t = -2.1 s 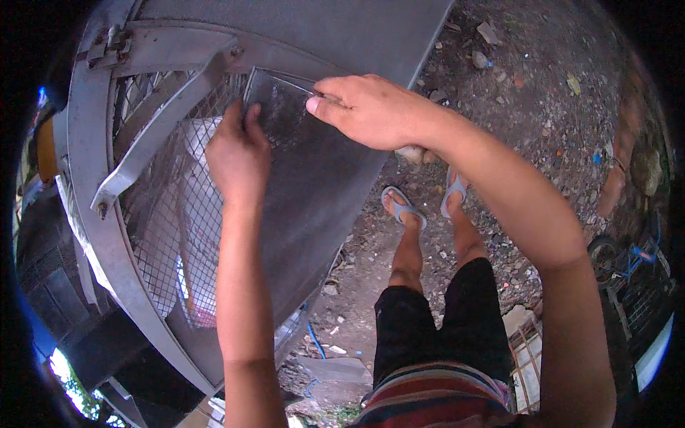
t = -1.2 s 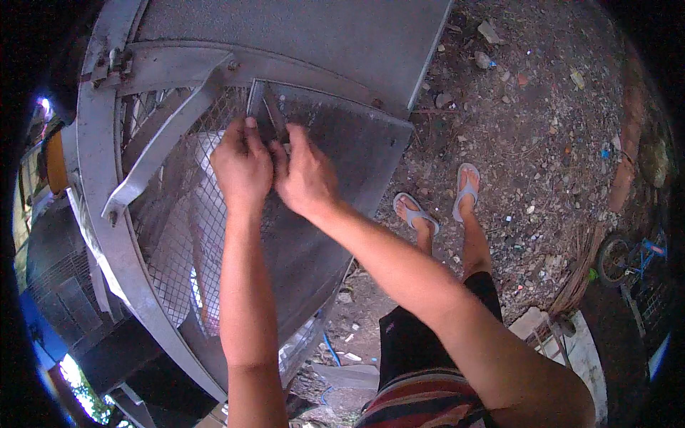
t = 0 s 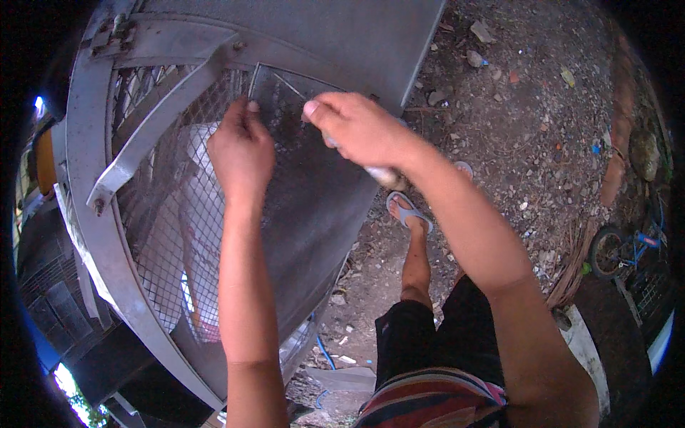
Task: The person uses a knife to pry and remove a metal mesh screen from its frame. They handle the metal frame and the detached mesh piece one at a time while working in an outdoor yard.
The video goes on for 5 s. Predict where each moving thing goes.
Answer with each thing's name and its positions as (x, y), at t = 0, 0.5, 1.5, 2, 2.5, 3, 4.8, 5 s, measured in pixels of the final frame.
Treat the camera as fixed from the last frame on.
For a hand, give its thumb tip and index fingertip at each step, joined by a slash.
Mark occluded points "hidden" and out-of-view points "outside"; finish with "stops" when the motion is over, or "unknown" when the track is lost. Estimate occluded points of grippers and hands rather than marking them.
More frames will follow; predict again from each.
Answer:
knife with a pale handle: (316, 111) (303, 113) (317, 119) (278, 115) (314, 91) (290, 117) (302, 47) (303, 46)
right hand: (306, 106)/(315, 123) (301, 114)/(316, 125) (305, 104)/(314, 124) (273, 131)/(287, 130) (302, 98)/(307, 105) (285, 123)/(295, 125) (271, 65)/(289, 56) (275, 61)/(297, 54)

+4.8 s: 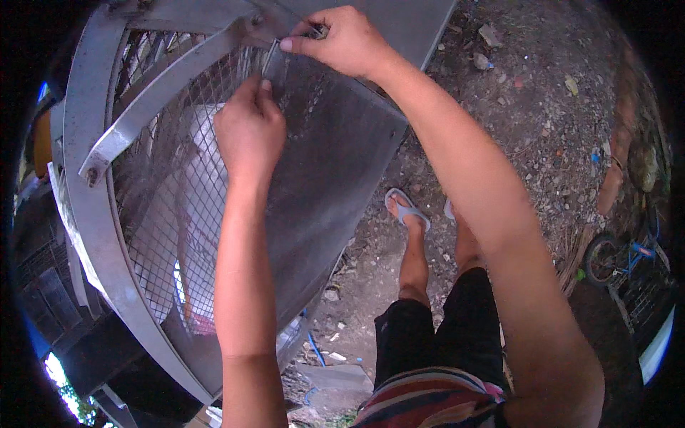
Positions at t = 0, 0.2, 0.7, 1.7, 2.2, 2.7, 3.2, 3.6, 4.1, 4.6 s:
knife with a pale handle: (319, 32) (320, 32) (295, 46) (315, 31) (297, 33) (298, 35) (343, 42) (314, 37) (310, 37) (295, 38)
right hand: (287, 47)/(304, 40) (291, 43)/(312, 39) (293, 54)/(303, 40) (294, 41)/(316, 39) (284, 51)/(308, 44) (287, 49)/(305, 41) (309, 47)/(319, 44) (294, 49)/(305, 38) (296, 50)/(309, 40) (292, 55)/(305, 46)

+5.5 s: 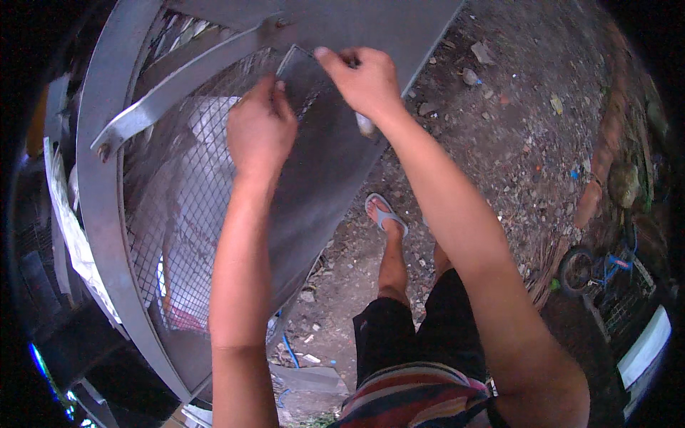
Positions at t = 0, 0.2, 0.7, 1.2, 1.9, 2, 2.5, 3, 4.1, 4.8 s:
knife with a pale handle: (352, 64) (326, 47) (386, 91) (438, 122) (371, 93) (373, 92) (460, 159) (479, 163) (440, 148) (461, 125)
left hand: (282, 84)/(275, 83) (293, 87)/(263, 86) (279, 76)/(248, 78) (287, 86)/(251, 81) (355, 95)/(347, 74) (346, 93)/(338, 75) (338, 98)/(332, 81) (359, 95)/(362, 73) (377, 115)/(368, 116) (372, 116)/(364, 112)
right hand: (322, 59)/(338, 65) (300, 52)/(318, 62) (364, 102)/(367, 102) (428, 123)/(430, 120) (355, 107)/(359, 106) (355, 104)/(358, 106) (454, 163)/(458, 162) (476, 167)/(479, 166) (436, 149)/(437, 147) (453, 123)/(455, 123)

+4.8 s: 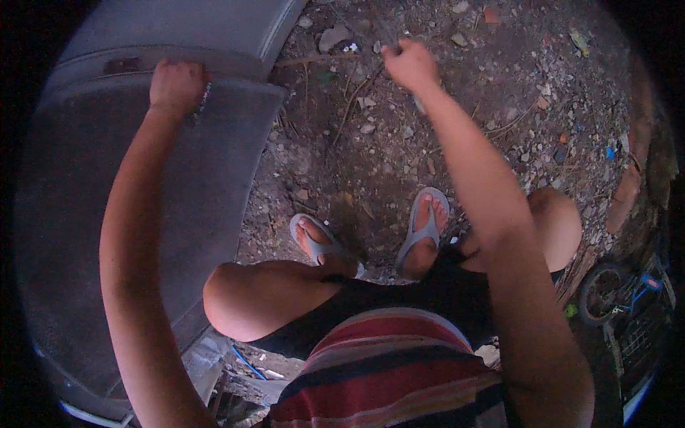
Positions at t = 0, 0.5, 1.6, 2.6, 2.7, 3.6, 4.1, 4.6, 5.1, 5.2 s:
knife with a pale handle: (394, 46) (390, 54) (382, 109) stops
gray fine mesh screen sheet: (166, 203) (166, 203) (166, 203) (94, 303) (93, 306) (175, 303) (107, 399) (96, 384) (118, 385) (127, 392)
thin rectangular metal screen frame: (91, 369) (91, 369) (91, 369) (91, 369) (91, 369) (91, 369) (132, 376) (130, 369) (131, 373) (130, 376)
left hand: (204, 76)/(194, 74) (218, 72)/(197, 68) unknown

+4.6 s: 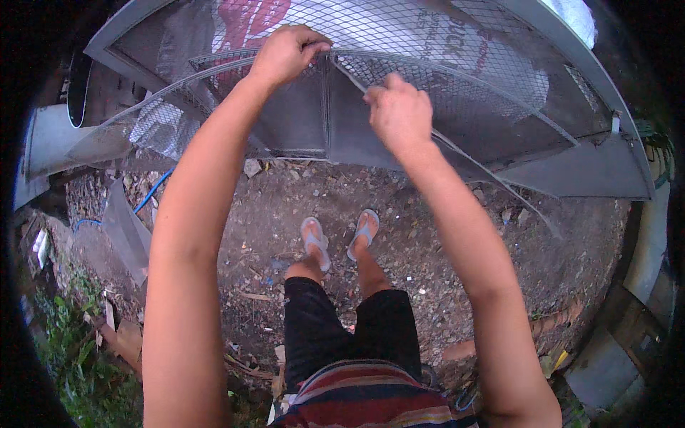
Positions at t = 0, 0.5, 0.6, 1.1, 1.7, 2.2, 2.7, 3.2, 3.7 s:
gray fine mesh screen sheet: (433, 134) (410, 150) (411, 165) (407, 231) (400, 236) (396, 244) (401, 258) (420, 273) (473, 344)
thin rectangular metal screen frame: (327, 107) (336, 108) (339, 105) (333, 118) (326, 101) (326, 106) (318, 103) (313, 104) (313, 105)
left hand: (323, 45)/(324, 41) (335, 43)/(330, 35) (340, 54)/(334, 37) (332, 70)/(324, 48) (326, 68)/(323, 35) (342, 68)/(326, 37) (335, 57)/(314, 27) (330, 56)/(311, 24) (324, 54)/(310, 20)
right hand: (372, 101)/(376, 97) (377, 181)/(369, 160) (377, 198)/(370, 180) (365, 290)/(362, 274) (367, 302)/(367, 291) (354, 314)/(355, 301) (400, 360)/(400, 353) (456, 370)/(461, 361) (518, 424)/outside

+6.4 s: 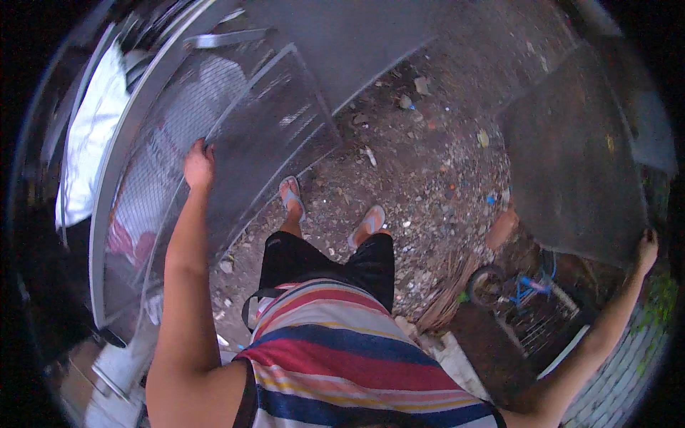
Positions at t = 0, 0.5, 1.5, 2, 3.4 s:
knife with a pale handle: (369, 155) (369, 155) (369, 155) hidden (340, 148)
gray fine mesh screen sheet: (576, 160) (526, 155) (457, 158) (348, 317) (294, 381)
thin rectangular metal screen frame: (223, 198) (235, 177) (221, 197) stops
left hand: (211, 147)/(201, 140) (209, 136)/(202, 133) (301, 302)/(283, 300) (304, 290)/(284, 274) (330, 406)/(333, 410)
right hand: (647, 229)/(653, 226) (611, 167)/(615, 162) (604, 141)/(589, 115) (412, 334)/(370, 336) (348, 161)/(344, 160)

